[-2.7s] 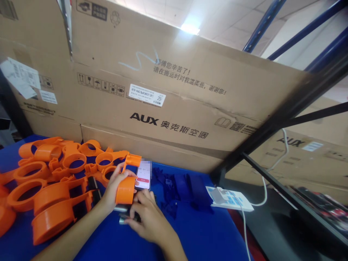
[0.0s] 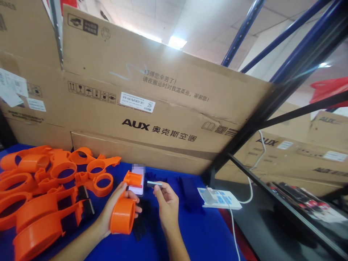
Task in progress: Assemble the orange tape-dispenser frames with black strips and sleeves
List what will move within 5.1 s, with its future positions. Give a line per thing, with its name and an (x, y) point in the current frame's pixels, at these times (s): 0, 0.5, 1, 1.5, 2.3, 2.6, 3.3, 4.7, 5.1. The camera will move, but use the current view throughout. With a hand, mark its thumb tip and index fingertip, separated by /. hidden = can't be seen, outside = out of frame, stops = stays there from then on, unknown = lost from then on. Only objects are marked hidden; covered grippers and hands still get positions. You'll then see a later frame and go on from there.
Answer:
orange tape-dispenser frame: (124, 210) (127, 217) (126, 220) (129, 223) (130, 225) (128, 223) (118, 211) (129, 227) (129, 227)
silver metal blade: (155, 183) (154, 183) (152, 184) (150, 185) (139, 185) (137, 183) (125, 173) (136, 186) (137, 188)
black plastic strip: hidden hidden hidden hidden hidden hidden (143, 207) (141, 191) (140, 192)
left hand: (128, 183)/(133, 195) (133, 189)/(134, 190) (131, 185)/(133, 189) (131, 187)/(134, 187) (135, 191)/(138, 187) (135, 188)/(137, 184) (122, 177)/(123, 185) (138, 195)/(139, 189) (138, 194)/(139, 188)
right hand: (155, 185)/(153, 184) (155, 184)/(154, 183) (152, 185)/(152, 185) (150, 186)/(149, 186) (145, 194)/(140, 181) (146, 199)/(143, 178) (144, 210)/(140, 204) (145, 197)/(141, 187) (146, 197)/(140, 189)

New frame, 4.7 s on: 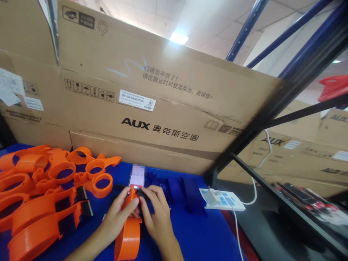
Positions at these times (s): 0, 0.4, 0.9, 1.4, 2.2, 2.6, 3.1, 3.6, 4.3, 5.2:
orange tape-dispenser frame: (128, 231) (128, 231) (128, 229) (127, 230) (120, 222) (121, 225) (121, 225) (124, 225) (123, 226) (123, 223)
silver metal blade: (136, 187) (137, 189) (137, 187) (137, 187) (126, 180) stops
black plastic strip: (141, 193) (140, 194) (138, 192) (137, 192) (126, 185) stops
small blue plastic side clip: hidden hidden hidden hidden hidden (167, 194) (162, 190) (145, 195) (139, 193) (137, 194)
left hand: (138, 197)/(139, 190) (138, 196)/(138, 189) (136, 194)/(137, 189) (136, 194)/(137, 190) (126, 182)/(126, 189) (128, 185)/(128, 188) (127, 185)/(128, 190) (128, 185)/(134, 187) (129, 186)/(132, 188) (127, 185)/(126, 184)
right hand: (145, 199)/(140, 189) (146, 199)/(140, 192) (147, 196)/(142, 191) (145, 196)/(141, 192) (164, 188)/(165, 183) (161, 192)/(162, 188) (157, 188)/(158, 184) (144, 193)/(148, 181) (144, 195)/(142, 184) (142, 199)/(137, 191)

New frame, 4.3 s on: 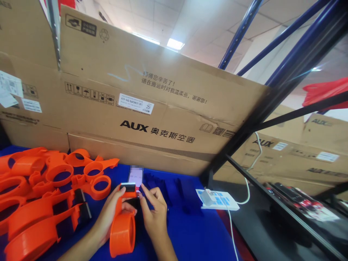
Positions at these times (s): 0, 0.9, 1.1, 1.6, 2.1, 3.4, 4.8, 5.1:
left hand: (128, 187)/(131, 190) (126, 187)/(124, 186) (125, 186)/(124, 186) (128, 188)/(127, 189) (129, 189)/(128, 189) (132, 194)/(130, 193) (130, 196)/(129, 194) (130, 199)/(129, 196)
right hand: (143, 196)/(140, 185) (140, 200)/(136, 192) (138, 202)/(135, 193) (139, 203)/(137, 191) (140, 201)/(138, 195) (140, 202)/(136, 185) (139, 203)/(135, 186) (138, 205)/(135, 188)

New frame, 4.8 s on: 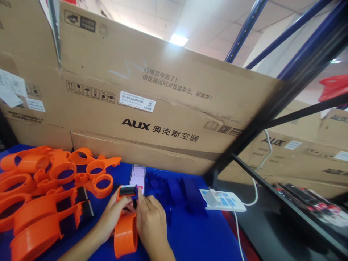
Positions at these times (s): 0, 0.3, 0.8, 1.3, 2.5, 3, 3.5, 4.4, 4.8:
orange tape-dispenser frame: (125, 228) (125, 229) (121, 234) (121, 237) (131, 235) (128, 222) (123, 208) (120, 218) (120, 220)
silver metal blade: (128, 186) (129, 186) (132, 190) hidden hidden hidden hidden (126, 176) (128, 178)
black plastic strip: (128, 191) (128, 191) (130, 195) (134, 199) hidden hidden hidden (126, 180) (128, 182)
small blue plastic side clip: (136, 193) (137, 194) (137, 200) (141, 206) (138, 203) (131, 194) (115, 181) (134, 182) (135, 184)
left hand: (131, 195)/(131, 193) (131, 199)/(131, 195) (129, 206)/(138, 189) (133, 211)/(139, 192) (140, 211)/(144, 192) (132, 196)/(134, 186) (116, 181)/(122, 180) (119, 181)/(126, 193) (122, 183)/(125, 194)
right hand: (140, 203)/(137, 185) (140, 204)/(136, 187) (144, 198)/(141, 188) (141, 205)/(138, 188) (142, 207)/(146, 186) (145, 205)/(144, 185) (116, 242)/(129, 193) (174, 192)/(179, 187) (176, 195)/(176, 193)

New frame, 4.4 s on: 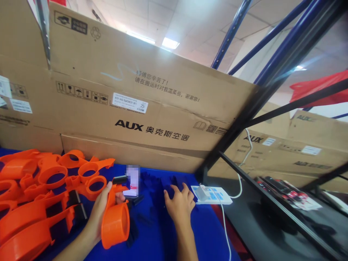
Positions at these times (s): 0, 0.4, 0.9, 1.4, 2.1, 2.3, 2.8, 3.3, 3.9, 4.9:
orange tape-dispenser frame: (115, 217) (114, 220) (114, 220) (114, 220) (114, 216) (109, 214) (124, 222) (124, 213) (123, 211) (116, 194)
small blue plastic side clip: (128, 182) (129, 183) (129, 184) (129, 184) (123, 187) (122, 187) (117, 189) (114, 189) (113, 190) hidden
large blue plastic sleeve cover: (177, 190) (177, 190) (171, 189) (170, 191) (172, 183) (167, 188) (136, 199) (134, 198) (132, 199) (121, 207)
left hand: (113, 181)/(120, 193) (116, 183)/(119, 194) (117, 182)/(119, 195) (117, 182)/(119, 195) (116, 187)/(125, 187) (110, 180)/(123, 179) (121, 192)/(121, 175) (118, 189)/(115, 173) (115, 190)/(113, 173) (119, 197)/(114, 184)
right hand: (167, 189)/(171, 185) (169, 192)/(169, 190) (168, 189)/(168, 192) (165, 191)/(165, 193) (181, 181)/(175, 179) (172, 181)/(170, 176) (138, 197)/(139, 188) (132, 203)/(134, 186) (130, 205)/(133, 188) (127, 218)/(126, 203)

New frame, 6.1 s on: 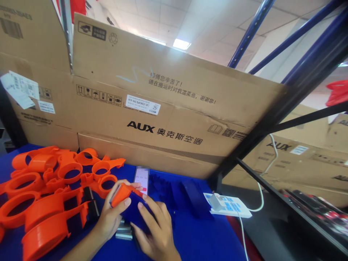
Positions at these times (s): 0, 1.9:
orange tape-dispenser frame: (125, 196) (69, 251)
left hand: (129, 197)/(129, 183) outside/(91, 226)
right hand: (139, 221)/(140, 203) (164, 222)/(144, 204)

